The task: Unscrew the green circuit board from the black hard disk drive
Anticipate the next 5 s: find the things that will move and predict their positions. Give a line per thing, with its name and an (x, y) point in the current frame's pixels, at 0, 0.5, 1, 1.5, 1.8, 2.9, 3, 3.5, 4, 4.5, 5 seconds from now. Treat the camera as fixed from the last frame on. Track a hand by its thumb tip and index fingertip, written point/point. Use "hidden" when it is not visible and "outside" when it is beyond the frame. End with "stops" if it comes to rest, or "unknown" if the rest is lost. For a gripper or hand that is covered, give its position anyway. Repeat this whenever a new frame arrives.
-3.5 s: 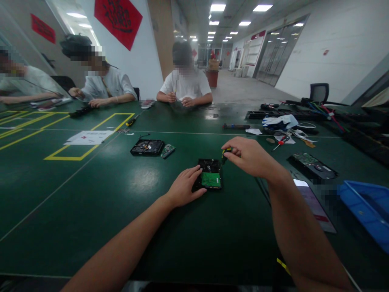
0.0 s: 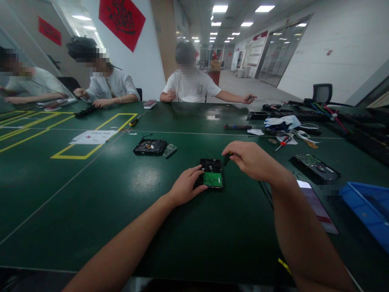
black and yellow screwdriver: (227, 158) (230, 159) (227, 159) (227, 158) (228, 160) (236, 157) (237, 157) (242, 152) stops
right hand: (240, 156)/(231, 157) (233, 157)/(242, 158) (234, 155)/(231, 157) (239, 155)/(232, 157) (236, 157)/(234, 159) (247, 160)/(242, 160) (248, 159)/(242, 159) (252, 154)/(247, 152) (248, 156)/(244, 153) stops

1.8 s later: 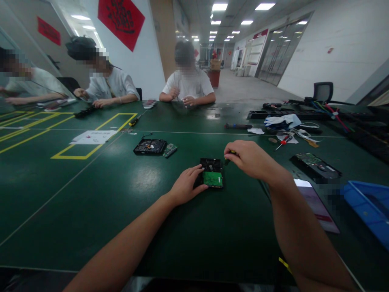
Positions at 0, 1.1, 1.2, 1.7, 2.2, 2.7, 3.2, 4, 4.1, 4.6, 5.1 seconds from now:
black hard drive with green circuit board: (212, 174) (212, 174) (212, 174) (212, 174) (212, 174) (212, 174) (212, 174) (211, 173) (211, 173) (207, 174) (204, 178)
black and yellow screwdriver: (228, 159) (236, 156) (237, 156) (241, 151) (241, 152) (240, 152) (240, 151) (240, 152) (240, 152) (241, 151) (238, 153)
left hand: (214, 188)/(213, 170) (228, 172)/(229, 174) (229, 172)/(229, 174) (224, 167)/(224, 169) (211, 170)/(211, 172) (210, 171)/(211, 172) (210, 170)/(213, 172) (237, 191)/(229, 178) (237, 189)/(229, 177) (225, 188)/(226, 180) (206, 197)/(213, 187)
right hand: (235, 156)/(234, 158) (247, 159)/(241, 159) (248, 158)/(242, 158) (252, 153)/(247, 151) (248, 155)/(244, 152) stops

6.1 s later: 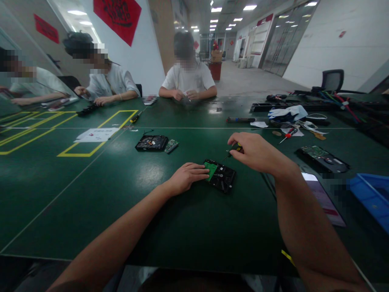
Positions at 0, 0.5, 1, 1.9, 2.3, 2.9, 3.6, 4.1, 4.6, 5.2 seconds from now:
black and yellow screwdriver: (234, 148) (234, 147) (230, 144) (226, 147) stops
left hand: (203, 179)/(219, 178) (222, 175)/(223, 170) (219, 179)/(221, 173) (222, 181)/(227, 174) stops
right hand: (241, 152)/(237, 148) (239, 150)/(236, 148) (235, 147)/(235, 144) (232, 149)/(230, 147) stops

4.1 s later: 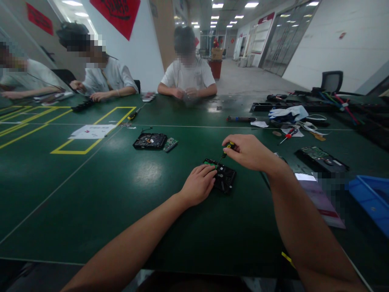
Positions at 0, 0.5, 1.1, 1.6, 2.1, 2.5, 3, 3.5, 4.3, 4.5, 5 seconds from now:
black and yellow screwdriver: (227, 149) (229, 149) (227, 150) (228, 150) (228, 150) (228, 150) (228, 151) (228, 151) (227, 152) (225, 154) (222, 156)
right hand: (233, 150)/(231, 149) (234, 149)/(231, 148) (233, 150)/(231, 149) (233, 149)/(231, 148) (237, 151)/(231, 147) (237, 152)/(231, 150) (238, 151)/(232, 149) (239, 152)/(231, 151) (236, 152)/(231, 154) (233, 153)/(230, 152) (227, 157)/(226, 155)

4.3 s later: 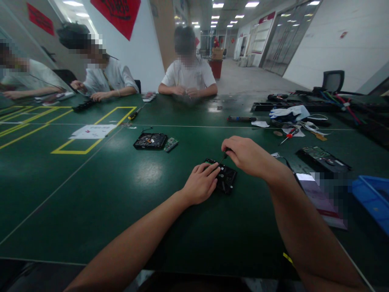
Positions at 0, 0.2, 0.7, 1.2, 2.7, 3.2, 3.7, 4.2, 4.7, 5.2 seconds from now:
left hand: (225, 181)/(230, 170) (225, 181)/(229, 170) (225, 182)/(230, 170) (225, 182)/(229, 170) (225, 181)/(229, 170) (224, 181)/(229, 170) (225, 181)/(229, 170) (225, 182)/(229, 170) (225, 181)/(229, 171) (215, 182)/(216, 170)
right hand: (237, 152)/(232, 154) (233, 153)/(231, 152) (228, 157)/(226, 155) (231, 153)/(230, 153) (236, 156)/(230, 150) (232, 152)/(233, 150) (231, 151)/(232, 145) (229, 152)/(225, 148) (229, 150)/(225, 145) (227, 146)/(222, 144)

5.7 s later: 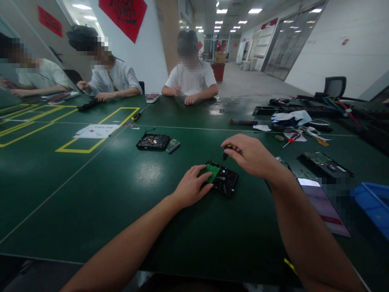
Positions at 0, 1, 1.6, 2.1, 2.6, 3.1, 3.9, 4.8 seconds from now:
left hand: (219, 186)/(221, 175) (219, 187)/(221, 175) (216, 179)/(212, 168) (216, 179)/(213, 170) (208, 174)/(211, 172) (205, 172)/(211, 171) (225, 192)/(226, 180) (221, 188)/(224, 180)

